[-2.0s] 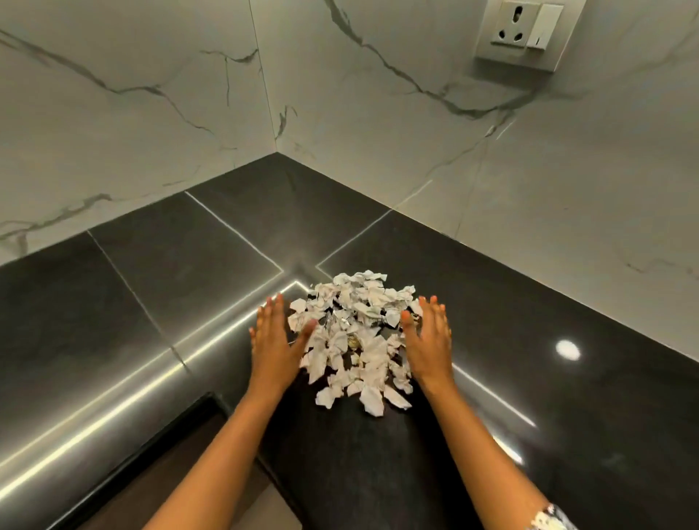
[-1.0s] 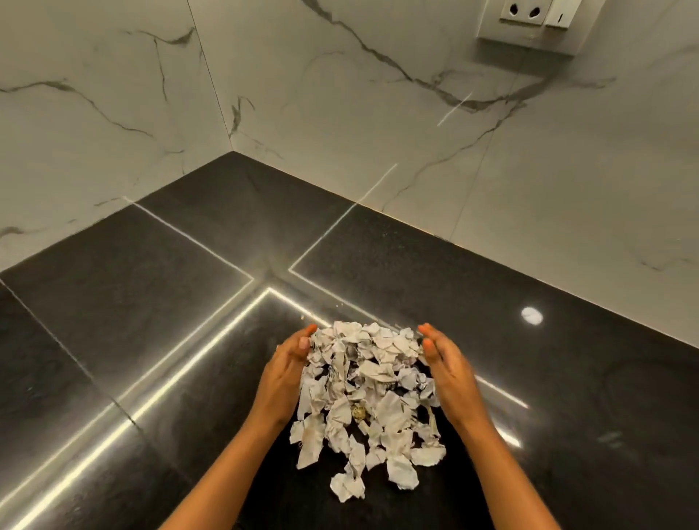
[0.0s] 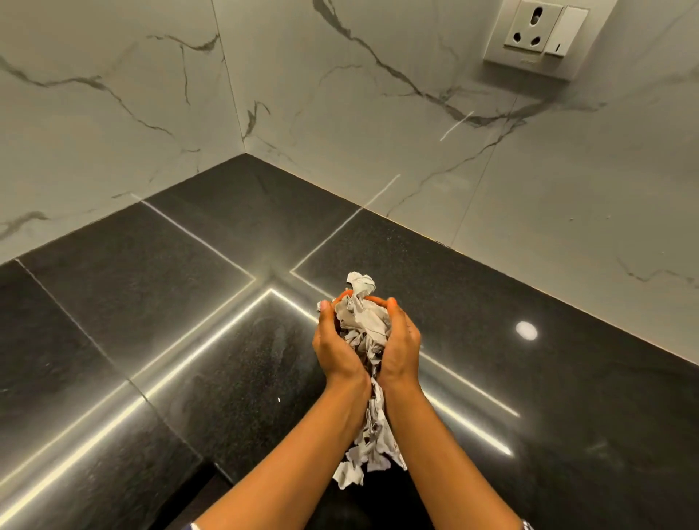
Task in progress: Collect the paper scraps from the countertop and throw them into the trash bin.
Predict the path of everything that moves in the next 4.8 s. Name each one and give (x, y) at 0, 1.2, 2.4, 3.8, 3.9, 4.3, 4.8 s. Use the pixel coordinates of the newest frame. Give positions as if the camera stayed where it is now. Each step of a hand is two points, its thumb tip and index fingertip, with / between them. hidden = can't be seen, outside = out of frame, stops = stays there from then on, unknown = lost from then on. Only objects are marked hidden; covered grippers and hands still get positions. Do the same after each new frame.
bunch of white paper scraps: (363, 322) hidden outside hidden hidden hidden hidden
bunch of white paper scraps: (369, 450) (369, 450) (369, 450) (369, 450) (369, 450) (355, 380) (365, 491)

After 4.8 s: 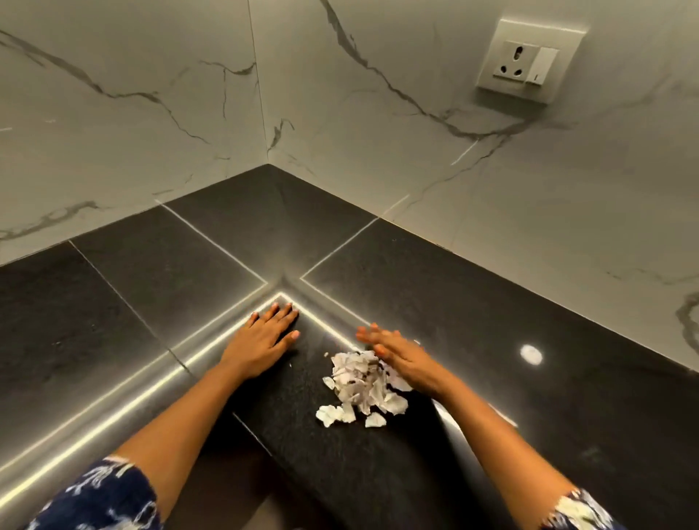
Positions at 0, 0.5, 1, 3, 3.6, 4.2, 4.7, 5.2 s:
bunch of white paper scraps: (364, 385) (365, 388) (358, 369) outside hidden hidden hidden hidden
small bunch of tiny paper bits: hidden hidden hidden hidden (347, 361) (347, 361) (323, 430) (335, 429)
left hand: (297, 333)/(294, 306) (345, 362)/(333, 345) (334, 347)/(350, 338) outside outside (286, 417)/(261, 393) (279, 428)/(245, 408) (231, 483)/(253, 435)
right hand: (369, 344)/(357, 333) (383, 363)/(388, 347) (379, 343)/(347, 344) outside outside (394, 359)/(413, 335) (322, 444)/(300, 401) (306, 412)/(284, 386)

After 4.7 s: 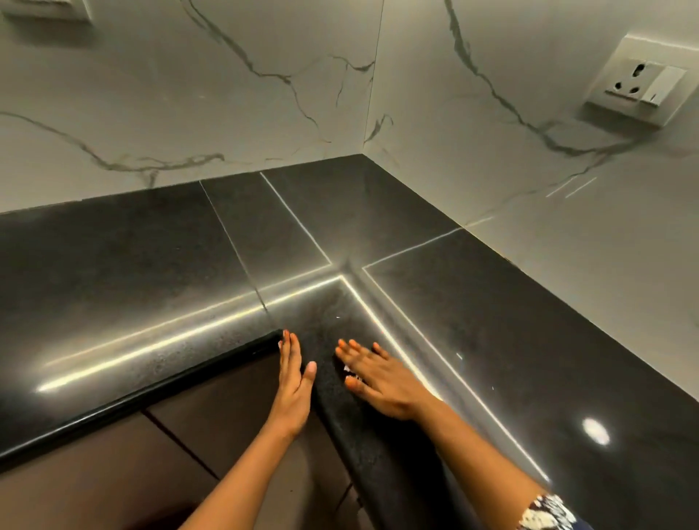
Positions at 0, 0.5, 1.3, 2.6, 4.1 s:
small bunch of tiny paper bits: (351, 373) (360, 377) (356, 379) (316, 445) (348, 521)
left hand: (315, 360)/(293, 335) (268, 387)/(293, 357) (276, 403)/(297, 373) (288, 429)/(308, 402) (318, 496)/(345, 469)
right hand: (347, 377)/(338, 344) (341, 351)/(328, 329) (359, 412)/(366, 354) (504, 415)/(533, 387) (495, 487)/(506, 440)

